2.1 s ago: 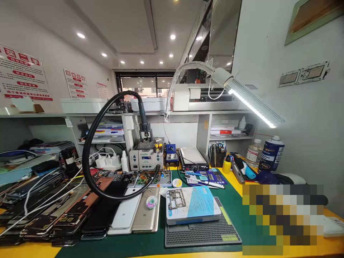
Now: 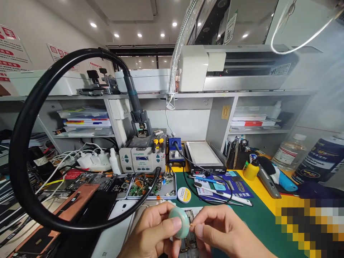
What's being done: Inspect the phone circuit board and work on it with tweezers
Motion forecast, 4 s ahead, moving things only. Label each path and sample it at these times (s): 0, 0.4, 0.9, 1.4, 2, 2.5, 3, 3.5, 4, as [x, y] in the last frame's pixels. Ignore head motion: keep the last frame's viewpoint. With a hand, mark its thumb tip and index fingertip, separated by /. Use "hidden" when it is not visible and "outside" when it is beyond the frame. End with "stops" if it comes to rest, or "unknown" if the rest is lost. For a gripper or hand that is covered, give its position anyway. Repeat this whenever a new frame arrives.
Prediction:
left hand: [183, 217]/[182, 228] [183, 219]/[182, 221] [191, 222]/[183, 226] [191, 221]/[183, 224] [192, 227]/[184, 226] [192, 228]/[183, 225] [191, 227]/[183, 225] [194, 226]/[184, 226] [192, 231]/[184, 236]
right hand: [192, 227]/[193, 240] [189, 224]/[193, 243] [188, 227]/[195, 245] [191, 238]/[197, 252] [190, 245]/[194, 254] [187, 246]/[187, 257] [191, 240]/[189, 248] [189, 235]/[192, 250] [196, 245]/outside

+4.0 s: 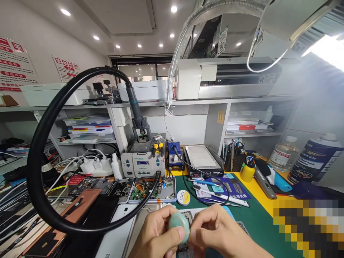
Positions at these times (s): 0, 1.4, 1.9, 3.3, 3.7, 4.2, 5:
small green desoldering wick spool: [179, 226] [180, 235] [181, 237] [168, 219] [145, 201] [138, 238] hidden
left hand: [189, 227]/[182, 233] [188, 238]/[188, 226] [188, 241]/[190, 228] [171, 218]/[175, 206] [148, 196]/[150, 186] [143, 233]/[146, 222] [160, 223]/[156, 219]
right hand: [193, 241]/[193, 253] [193, 247]/[197, 253] [192, 252]/[196, 253] [200, 214]/[199, 221] [205, 190]/[208, 198] [203, 189]/[206, 199] [203, 190]/[203, 197]

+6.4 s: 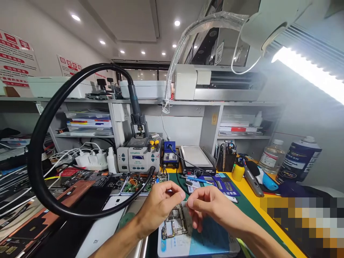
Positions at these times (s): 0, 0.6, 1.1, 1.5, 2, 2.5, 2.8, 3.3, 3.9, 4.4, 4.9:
phone circuit board: [174, 223] [174, 223] [174, 223] [174, 223] [174, 223] [174, 223] [174, 223] [174, 223] [173, 220] [161, 188] [153, 178]
blue and white plastic case: [196, 235] [196, 235] [196, 235] [196, 235] [196, 235] [196, 235] [196, 235] [196, 235] [196, 235] [198, 230] [212, 210]
left hand: [187, 193]/[184, 199] [160, 173]/[156, 178] [166, 178]/[162, 180] [164, 179]/[159, 181] [162, 192]/[159, 187] [155, 193]/[154, 188] [154, 192]/[154, 188] [154, 186]/[159, 183] [165, 239]/[174, 208] [160, 196]/[154, 180] [157, 182]/[149, 169]
right hand: [185, 202]/[191, 212] [189, 191]/[188, 195] [189, 192]/[188, 197] [189, 192]/[188, 197] [189, 191]/[189, 197] [189, 189]/[191, 197] [189, 189]/[191, 197] [191, 186]/[193, 193] [197, 174]/[201, 189] [197, 206]/[195, 192] [234, 244]/[203, 192]

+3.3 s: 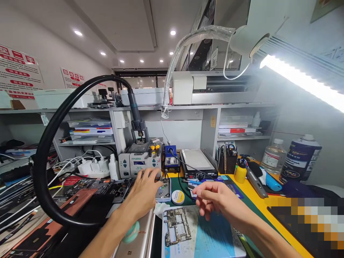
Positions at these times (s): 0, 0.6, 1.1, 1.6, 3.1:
phone circuit board: [177, 226] [177, 226] [163, 193] [154, 183] [151, 178]
blue and white plastic case: [199, 234] [199, 234] [201, 233] [214, 214] [224, 184]
left hand: [156, 192]/[161, 188] [169, 246]/[177, 213] [162, 201]/[156, 185] [159, 187]/[150, 174] [151, 178]/[146, 171]
right hand: [193, 190]/[195, 197] [198, 177]/[203, 193] [200, 210]/[197, 195] [238, 248]/[205, 195] [219, 196]/[223, 164]

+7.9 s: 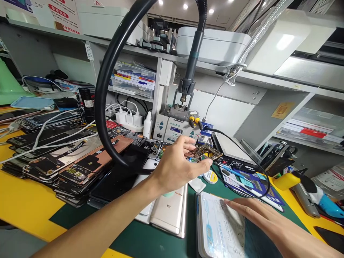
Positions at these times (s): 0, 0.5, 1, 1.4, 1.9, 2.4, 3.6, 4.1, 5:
phone circuit board: [205, 153] [205, 153] [217, 163] [237, 211] [245, 212] [248, 197] [248, 188] stops
left hand: [213, 162]/[196, 143] [213, 162]/[196, 142] [220, 178]/[205, 150] [221, 213]/[243, 198] [226, 213]/[248, 198] [216, 218]/[238, 222] [215, 221]/[235, 218] [235, 229]/[242, 201] [236, 210]/[240, 207]

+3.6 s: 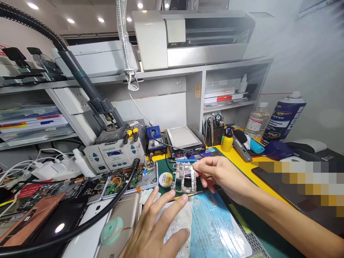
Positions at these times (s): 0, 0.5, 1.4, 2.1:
left hand: [170, 230]/[184, 214] [185, 226]/[182, 194] [163, 218]/[170, 209] [158, 210]/[160, 206]

